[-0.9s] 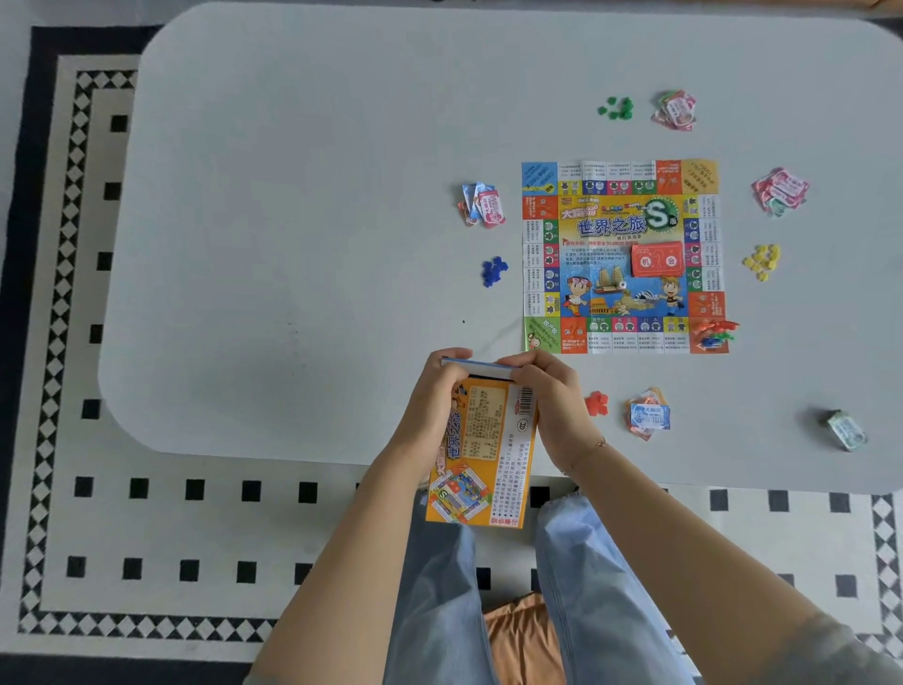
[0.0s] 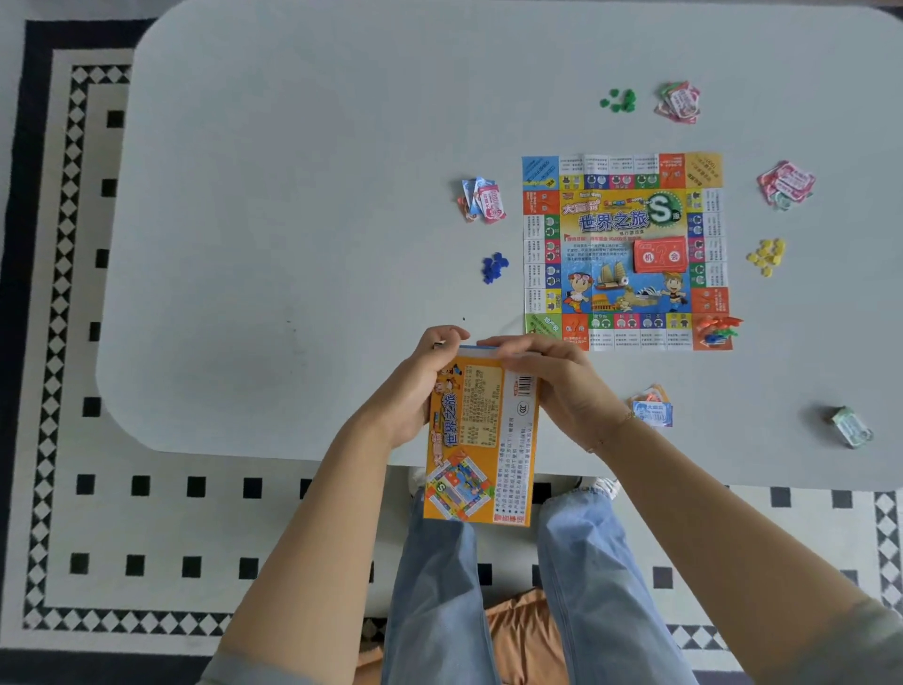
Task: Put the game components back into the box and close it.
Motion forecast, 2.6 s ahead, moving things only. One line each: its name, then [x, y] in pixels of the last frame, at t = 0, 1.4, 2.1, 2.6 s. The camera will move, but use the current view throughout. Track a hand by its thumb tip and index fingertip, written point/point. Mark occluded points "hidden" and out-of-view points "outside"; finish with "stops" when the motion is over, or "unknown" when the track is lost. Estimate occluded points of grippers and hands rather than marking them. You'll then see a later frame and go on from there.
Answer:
small orange board game box: [481, 436] [506, 425] [447, 355] [314, 319]
left hand: [459, 335]/[472, 340] [476, 352]/[476, 354] [430, 368]/[426, 334] [290, 335]/[273, 317]
right hand: [508, 362]/[492, 355] [525, 331]/[510, 343] [464, 328]/[445, 356] [360, 362]/[357, 351]

